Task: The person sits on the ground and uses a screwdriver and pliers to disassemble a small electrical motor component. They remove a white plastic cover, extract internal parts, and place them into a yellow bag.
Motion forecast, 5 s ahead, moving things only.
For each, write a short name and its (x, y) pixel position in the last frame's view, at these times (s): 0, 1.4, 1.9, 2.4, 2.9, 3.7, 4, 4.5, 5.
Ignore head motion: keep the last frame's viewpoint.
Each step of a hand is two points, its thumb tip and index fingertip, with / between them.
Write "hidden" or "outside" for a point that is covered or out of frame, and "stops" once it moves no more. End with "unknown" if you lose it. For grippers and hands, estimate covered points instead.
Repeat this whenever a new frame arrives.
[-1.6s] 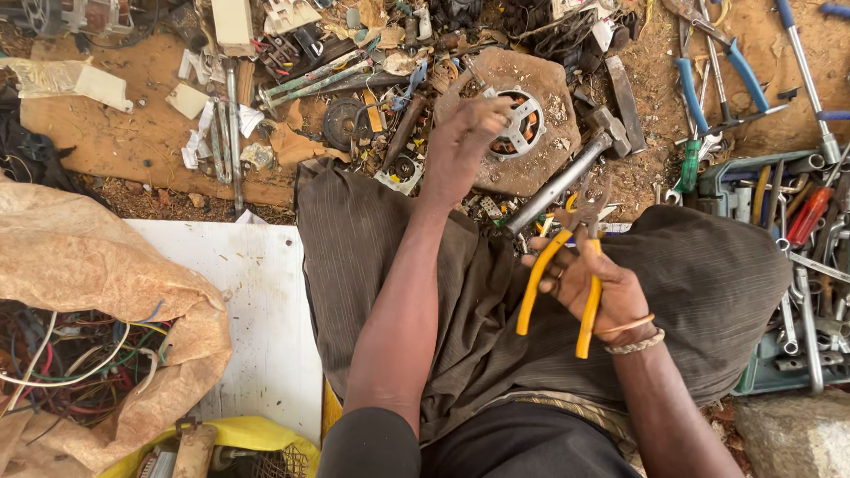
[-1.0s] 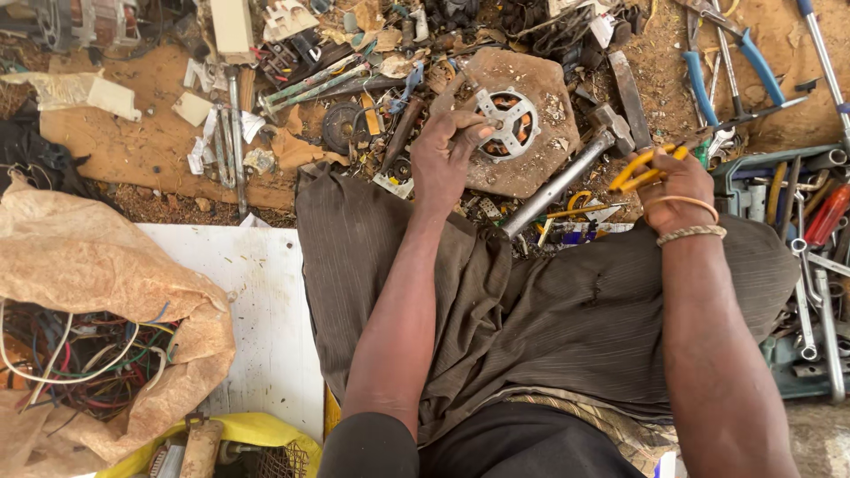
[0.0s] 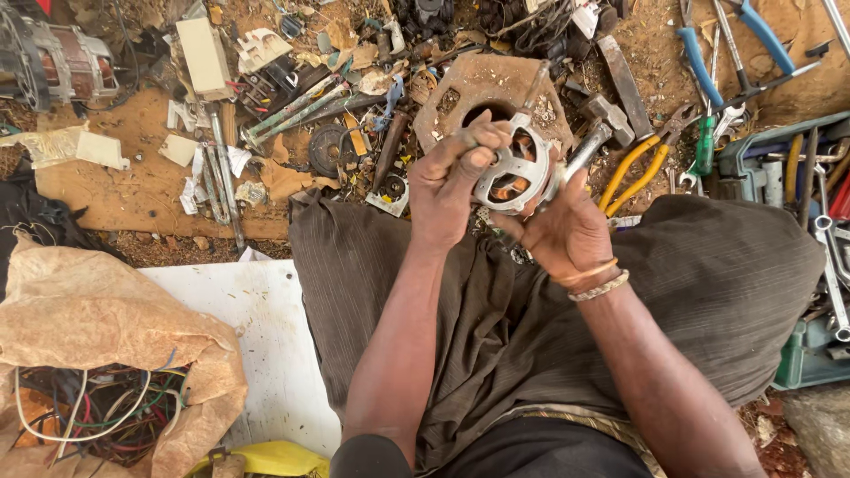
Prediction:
small electric motor with white plastic arm: (511, 166) (513, 115) (482, 122) (474, 123) (476, 124) (485, 126) (498, 124) (504, 120) (516, 115)
silver combination wrench: outside outside outside outside outside (757, 245) (702, 249) (505, 219) (532, 215)
left hand: (486, 158)/(495, 146) (506, 154)/(508, 134) (472, 146)/(467, 122) (481, 154)/(451, 116) (484, 158)/(449, 115) (504, 161)/(450, 102) (513, 157)/(465, 97) (511, 171)/(470, 96) (518, 164)/(481, 90)
right hand: (597, 172)/(556, 140) (564, 201)/(581, 179) (594, 291)/(593, 274) outside (823, 247)/outside outside (686, 255)/(686, 237) (546, 260)/(511, 231) (535, 216)/(528, 208)

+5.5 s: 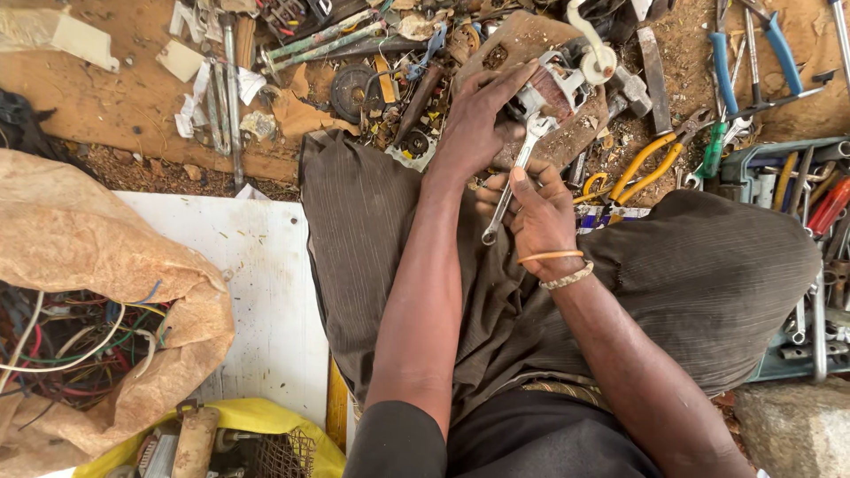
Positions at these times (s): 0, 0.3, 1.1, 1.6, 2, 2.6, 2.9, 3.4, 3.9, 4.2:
small electric motor with white plastic arm: (555, 89) (558, 90) (563, 89) (575, 82) (558, 82) (557, 87) (552, 88) (555, 85) (557, 88) (543, 83)
silver combination wrench: (514, 179) (505, 168) (535, 172) (573, 152) (577, 152) (617, 123) (576, 167) (590, 135) (674, 55) (711, 105)
left hand: (520, 134)/(532, 62) (492, 116)/(532, 74) (532, 115)/(542, 78) (615, 40)/(605, 16) (599, 46)/(587, 29) (591, 56)/(587, 48) (596, 40)/(586, 30) (596, 38)/(585, 26) (579, 47)/(583, 30) (586, 139)/(596, 100)
right hand: (520, 171)/(518, 165) (514, 158)/(519, 152) (539, 158)/(533, 158) (572, 164)/(584, 150) (582, 174)/(590, 141) (620, 148)/(620, 133) (580, 183)/(573, 199) (598, 135)/(593, 134) (708, 75)/(698, 66) (836, 202)/(828, 198)

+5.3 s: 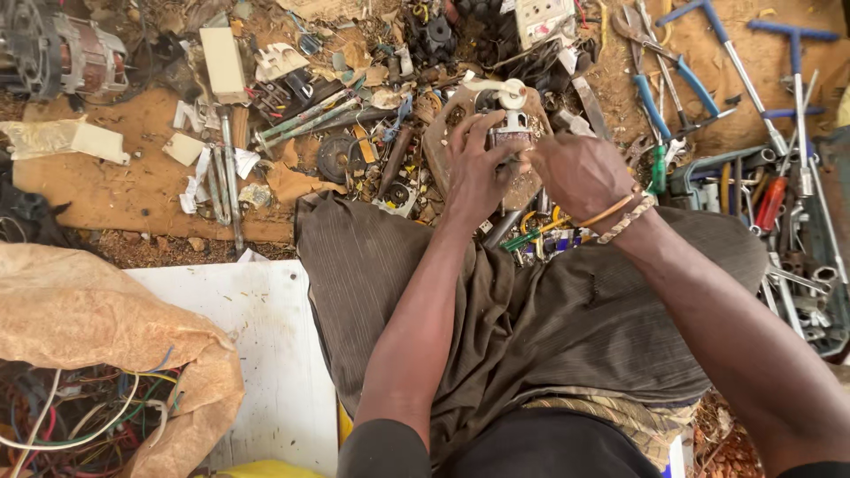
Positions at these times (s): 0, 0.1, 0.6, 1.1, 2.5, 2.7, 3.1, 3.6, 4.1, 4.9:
small electric motor with white plastic arm: (510, 133) (512, 133) (510, 131) (507, 133) (491, 140) (492, 144) (512, 141) (554, 102) (488, 128) (507, 143)
left hand: (514, 168)/(523, 149) (513, 168)/(524, 150) (517, 167)/(523, 148) (522, 168)/(524, 148) (422, 146)/(405, 136) (473, 91)/(454, 87) (499, 90)/(516, 89) (548, 88)/(571, 79) (507, 149)/(518, 138) (518, 178)/(491, 123)
right hand: (543, 160)/(535, 149) (532, 160)/(533, 141) (530, 159)/(536, 149) (529, 145)/(535, 139) (558, 198)/(553, 199) (547, 212)/(544, 208) (539, 213)/(535, 216) (535, 213)/(534, 216) (529, 213)/(532, 208) (583, 161)/(586, 129)

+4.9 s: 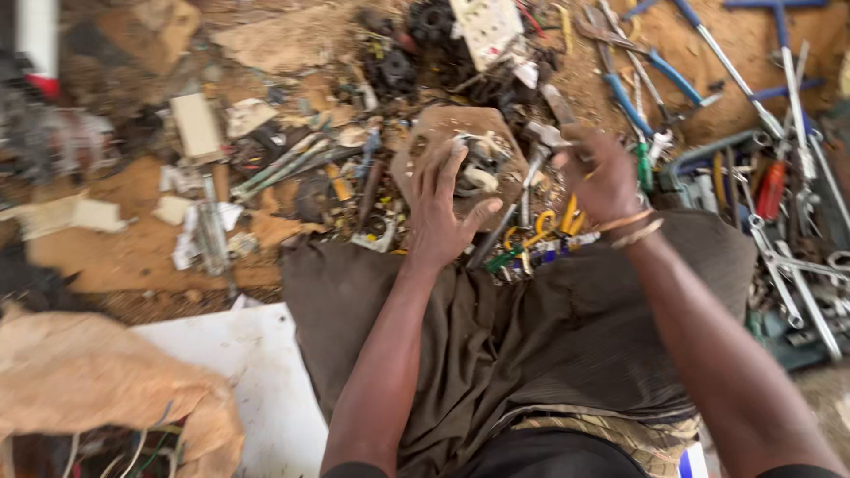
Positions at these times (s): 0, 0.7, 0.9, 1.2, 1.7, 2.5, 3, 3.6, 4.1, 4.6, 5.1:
small electric motor with white plastic arm: (474, 166) (471, 168) (476, 167) (482, 163) (484, 166) (482, 166) (494, 164) (494, 164) (501, 164) stops
green-handled screwdriver with yellow shaft: (518, 251) (500, 267) (577, 224) (594, 182) (564, 133) (620, 187) (625, 192) (562, 159) (563, 134) (555, 136) (541, 133)
left hand: (491, 198)/(457, 148) (491, 204)/(457, 146) (498, 204)/(455, 140) (504, 203)/(454, 136) (503, 208)/(458, 139) (499, 207)/(460, 137) (513, 201)/(471, 131) (519, 184)/(513, 141) (522, 181)/(518, 140) stops
right hand: (558, 172)/(557, 139) (513, 275)/(499, 262) (593, 228)/(594, 215) (599, 210)/(610, 185) (582, 145)/(578, 118) (613, 183)/(609, 182) (644, 214)/(649, 168) (609, 174)/(610, 151) (599, 137)/(637, 140) (627, 157)/(608, 122) (569, 132)/(578, 121)

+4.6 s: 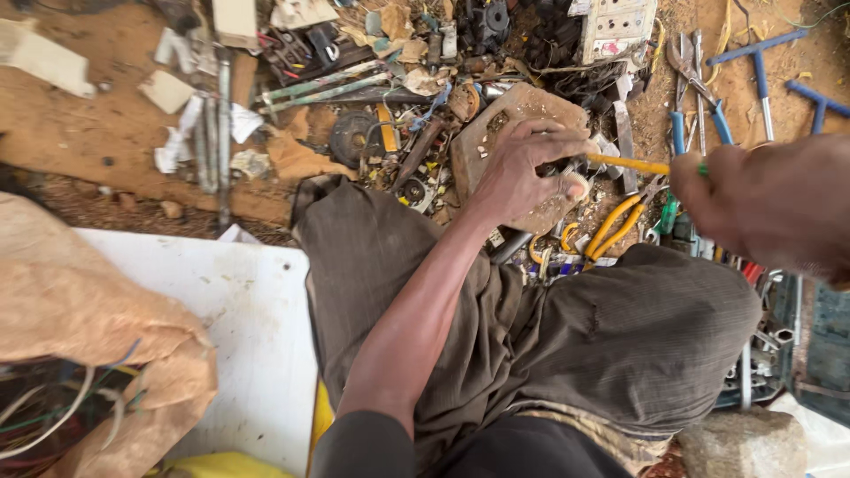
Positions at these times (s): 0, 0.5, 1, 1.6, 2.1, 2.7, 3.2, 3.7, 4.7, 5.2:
green-handled screwdriver with yellow shaft: (667, 169) (666, 160) (673, 165) (687, 174) (682, 189) (678, 179) (705, 151) (704, 160) (712, 164) (715, 159)
left hand: (580, 191)/(590, 150) (576, 185)/(585, 143) (580, 189)/(589, 148) (581, 191)/(593, 151) (584, 203)/(594, 147) (575, 198)/(577, 142) (568, 196)/(566, 122) (548, 187)/(555, 126) (555, 170)/(560, 147) (553, 166)/(558, 145)
right hand: (708, 208)/(695, 166) (673, 167)/(670, 155) (688, 179)/(687, 168) (700, 177)/(686, 163) (691, 202)/(689, 188) (709, 220)/(711, 176) (716, 175)/(738, 134) (742, 179)/(751, 172) (656, 161)/(702, 133) (665, 157)/(705, 129)

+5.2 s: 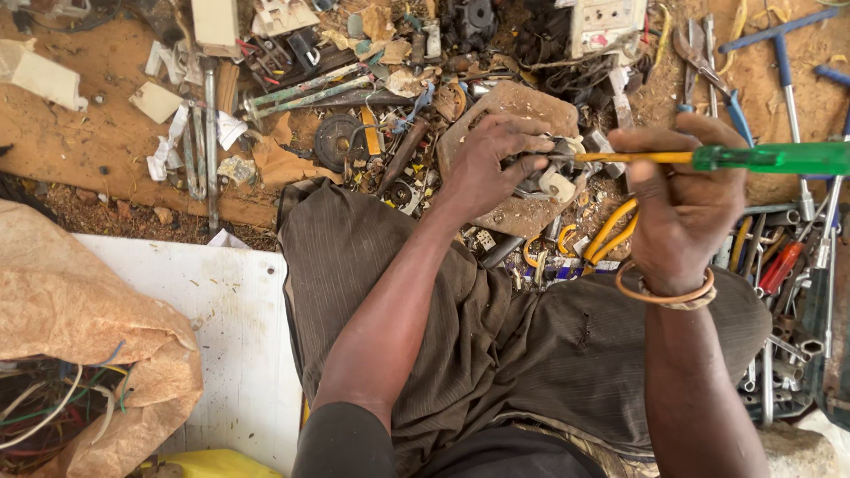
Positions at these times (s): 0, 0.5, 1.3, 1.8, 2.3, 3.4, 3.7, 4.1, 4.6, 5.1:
small electric motor with white plastic arm: (542, 170) (527, 162) (513, 153) (542, 159) (540, 158) (544, 153) (542, 154) (546, 153) (541, 159) (533, 161)
green-handled screwdriver with yellow shaft: (701, 158) (739, 219) (648, 224) (646, 213) (678, 253) (694, 147) (692, 146) (697, 140) (686, 135) (647, 157)
left hand: (544, 166)/(549, 144) (488, 117)/(486, 124) (523, 187)/(514, 116) (544, 165)/(547, 144) (548, 151)/(545, 125) (562, 172)/(570, 154) (562, 172)/(570, 158) (564, 170)/(574, 147) (539, 183)/(561, 140) (531, 187)/(555, 148)
right hand: (647, 157)/(690, 126) (727, 210)/(734, 205) (633, 220)/(637, 211) (649, 204)/(673, 188) (685, 245)/(666, 230) (697, 163)/(782, 126) (700, 162)/(774, 122) (711, 139)/(739, 122) (705, 120)/(694, 110) (733, 131)/(684, 125)

